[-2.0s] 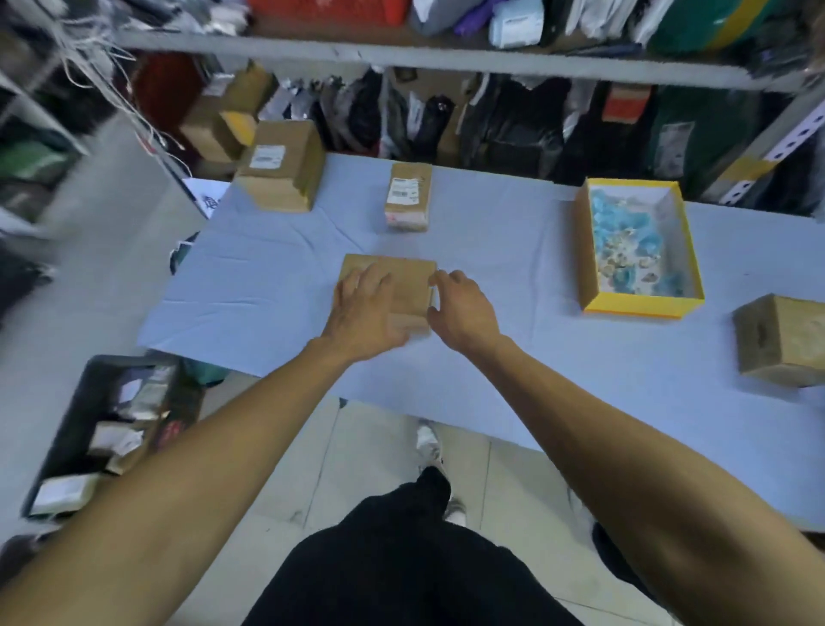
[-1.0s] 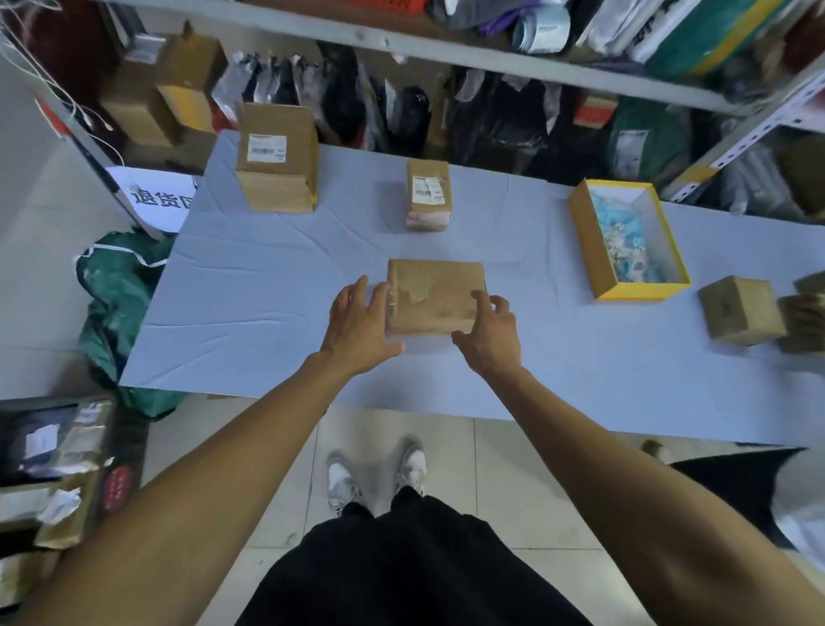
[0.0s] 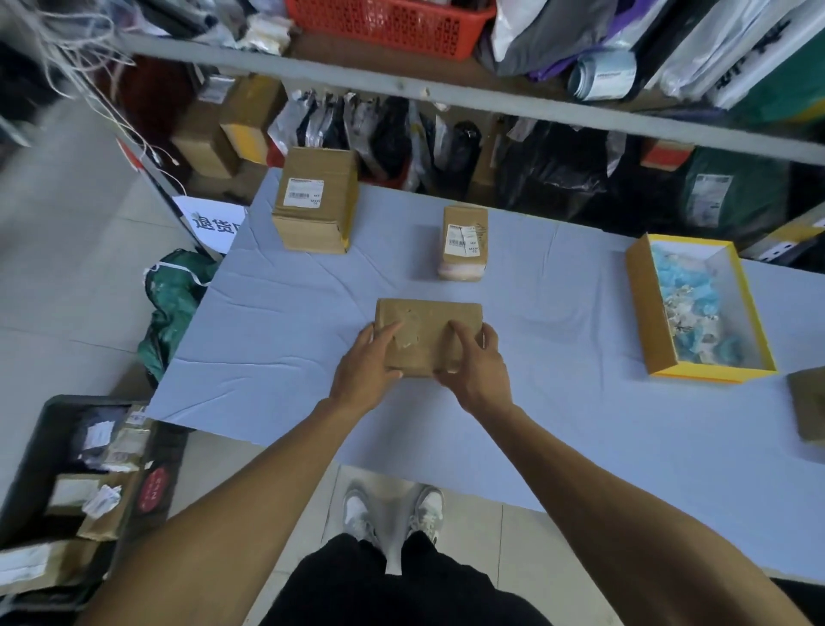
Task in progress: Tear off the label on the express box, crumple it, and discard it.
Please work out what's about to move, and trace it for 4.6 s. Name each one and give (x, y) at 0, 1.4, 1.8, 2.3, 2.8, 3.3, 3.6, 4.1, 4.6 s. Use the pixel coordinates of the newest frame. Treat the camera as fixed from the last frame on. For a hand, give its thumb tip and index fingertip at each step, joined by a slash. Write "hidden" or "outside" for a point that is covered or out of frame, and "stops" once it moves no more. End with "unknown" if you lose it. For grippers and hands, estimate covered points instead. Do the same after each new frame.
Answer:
brown cardboard box with torn patch: (428, 336) (399, 206) (392, 216) stops
large brown cardboard express box: (316, 198) (316, 198) (312, 190) (285, 241) (409, 371) (454, 393) (458, 402) (464, 398) (464, 398)
white barcode shipping label: (303, 192) (303, 192) (297, 188) (271, 250) (399, 393) (443, 411) (447, 420) (456, 420) (458, 420)
left hand: (402, 372)/(396, 321) (360, 219)/(365, 184) (290, 224)/(292, 177) (273, 293)/(263, 246) (391, 453)/(397, 395) (427, 467)/(441, 409) (436, 471)/(443, 412) (460, 466)/(452, 401) (469, 466)/(454, 396)
right hand: (437, 370)/(452, 324) (374, 221)/(387, 198) (315, 223)/(318, 179) (310, 285)/(297, 238) (434, 452)/(429, 391) (470, 477)/(476, 415) (471, 485)/(477, 426) (486, 439)/(488, 418) (488, 435)/(481, 403)

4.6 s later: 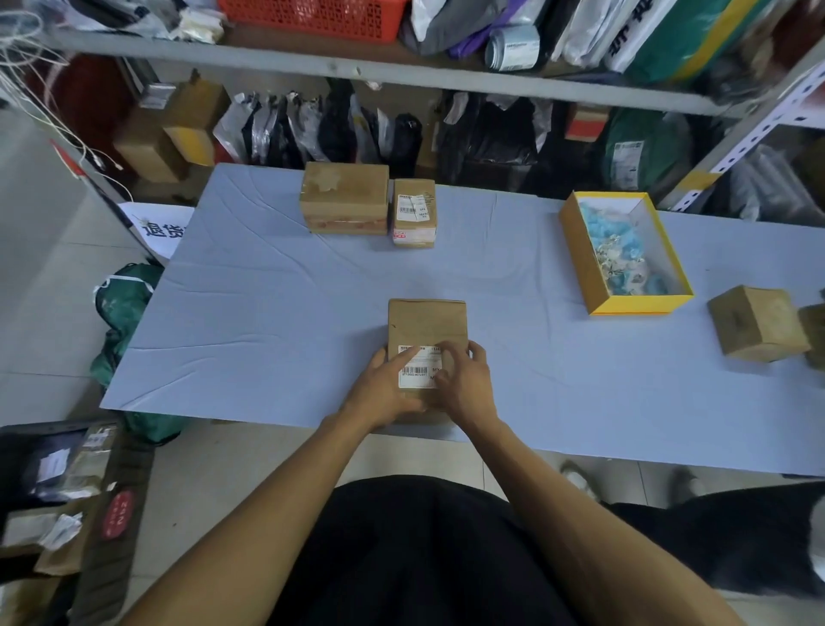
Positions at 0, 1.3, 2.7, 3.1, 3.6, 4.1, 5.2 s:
right hand: (448, 375)/(440, 348) (449, 374)/(436, 353) (447, 376)/(438, 353) (446, 375)/(439, 347) (445, 374)/(439, 343) (447, 373)/(438, 343) (444, 379)/(430, 363)

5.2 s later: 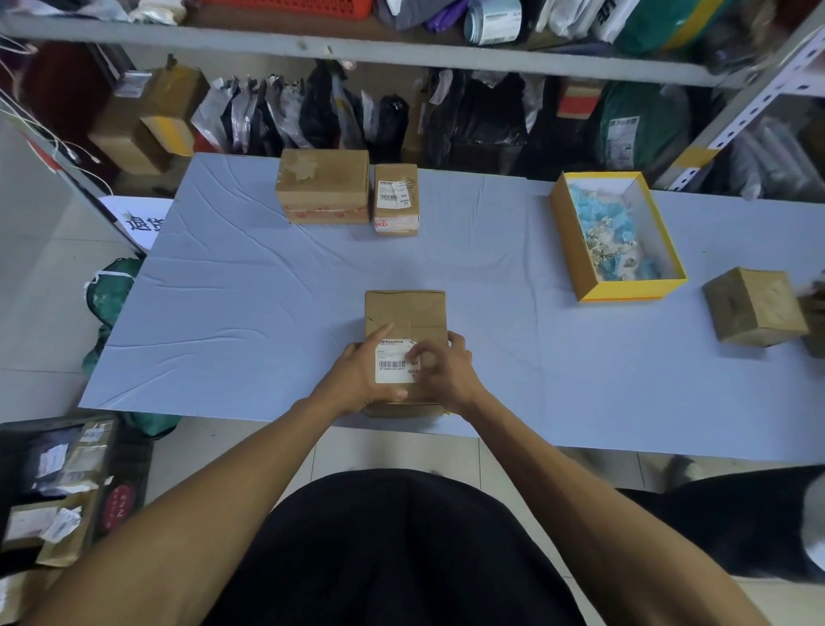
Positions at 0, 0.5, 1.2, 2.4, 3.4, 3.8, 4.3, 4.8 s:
left hand: (407, 394)/(390, 321) (409, 392)/(390, 321) (408, 393)/(389, 320) (398, 398)/(381, 313) stops
right hand: (422, 372)/(409, 356) (418, 362)/(409, 338) (419, 337)/(415, 338) (402, 341)/(406, 341) (409, 341)/(412, 337) (411, 342)/(420, 324) (411, 343)/(415, 315) (410, 342)/(411, 340)

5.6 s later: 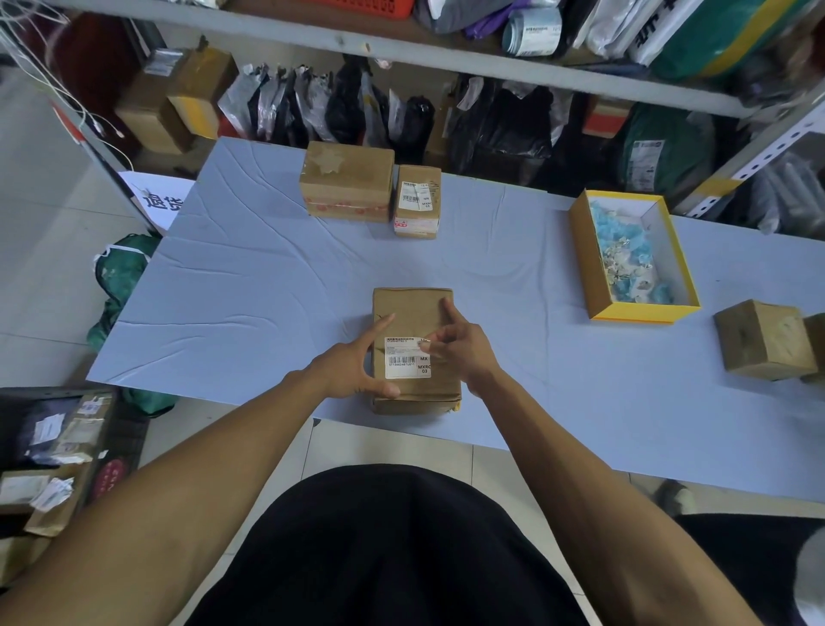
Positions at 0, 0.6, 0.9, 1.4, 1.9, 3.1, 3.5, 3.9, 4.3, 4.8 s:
white barcode shipping label: (407, 358) (408, 357) (407, 357) (408, 356) (410, 332) (415, 246) (404, 263) (407, 245) (433, 261) (436, 241)
left hand: (403, 396)/(394, 314) (403, 395)/(394, 313) (403, 395)/(394, 313) (406, 396)/(395, 313) (405, 397)/(394, 318) (400, 299)/(392, 281) (394, 370)/(393, 277) (413, 294)/(389, 282) (428, 366)/(415, 277) (430, 293)/(418, 276)
right hand: (423, 345)/(438, 326) (423, 345)/(427, 349) (422, 344)/(427, 346) (422, 343)/(425, 346) (427, 326)/(427, 331) (401, 288)/(423, 246) (389, 365)/(417, 277) (414, 295)/(422, 252) (430, 367)/(444, 273) (425, 298)/(449, 247)

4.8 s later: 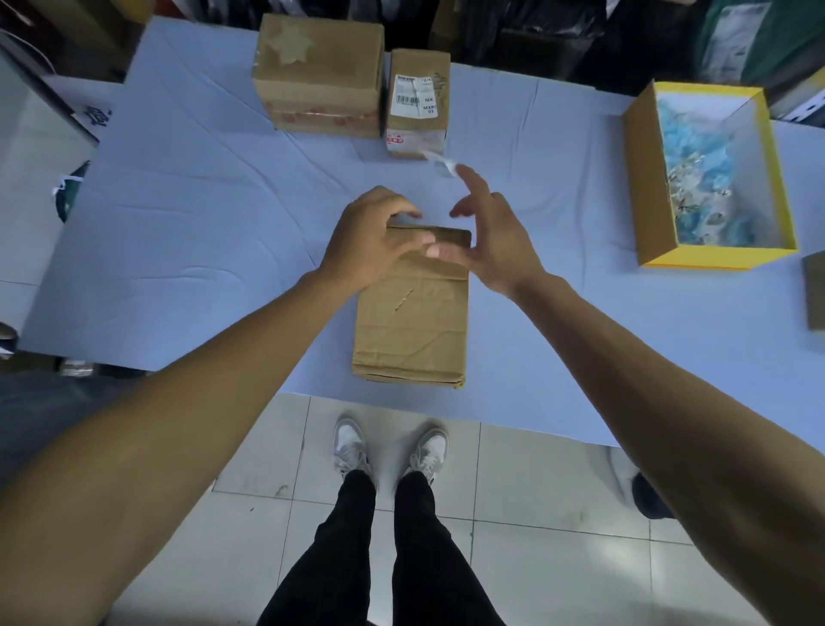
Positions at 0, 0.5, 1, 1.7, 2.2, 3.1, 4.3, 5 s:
white barcode shipping label: (440, 161) (403, 209) (414, 186) (404, 171) (394, 156) (377, 139) (381, 166) (403, 165)
left hand: (432, 239)/(416, 214) (407, 363)/(395, 224) (408, 322)/(398, 226) (397, 222)/(376, 240) (366, 150)/(379, 149) (375, 116)/(375, 102) (364, 163)/(365, 154) (399, 184)/(403, 163)
right hand: (423, 247)/(459, 170) (394, 356)/(422, 232) (402, 315)/(433, 203) (420, 237)/(436, 186) (411, 156)/(418, 150) (381, 135)/(399, 128) (409, 164)/(389, 174) (403, 159)/(412, 175)

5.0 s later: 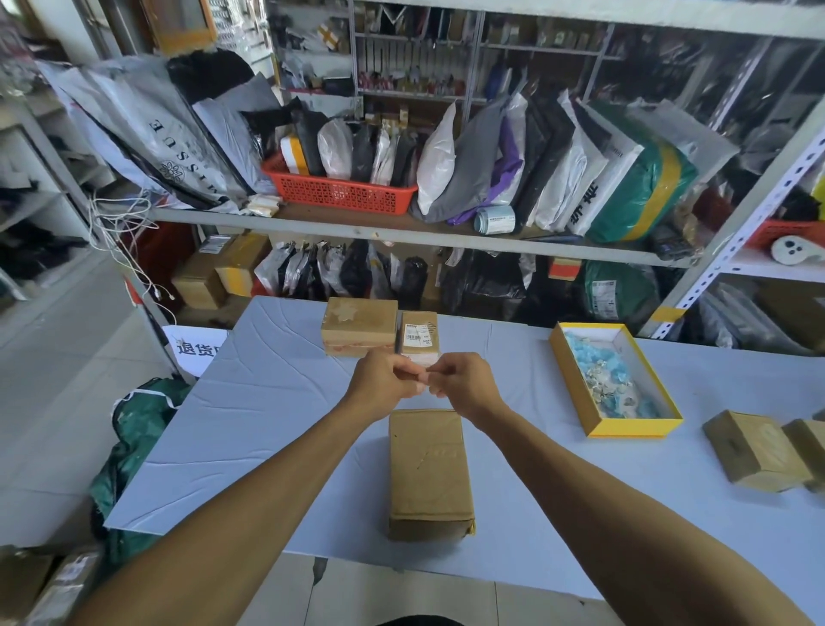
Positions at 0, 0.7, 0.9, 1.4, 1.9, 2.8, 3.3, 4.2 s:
white barcode shipping label: (423, 377) (426, 391) (441, 393) hidden hidden hidden hidden hidden
left hand: (422, 386)/(423, 376) (418, 377)/(421, 387) (439, 392)/(440, 389) (484, 377)/(482, 376) (587, 368)/(581, 361) (616, 353)/(626, 348) (617, 352)/(609, 353) (451, 517)/(416, 429)
right hand: (422, 374)/(427, 381) (434, 381)/(434, 388) (447, 391)/(445, 394) (564, 371)/(562, 375) (637, 377)/(635, 386) (640, 346)/(647, 356) (643, 351)/(647, 358) (446, 485)/(461, 426)

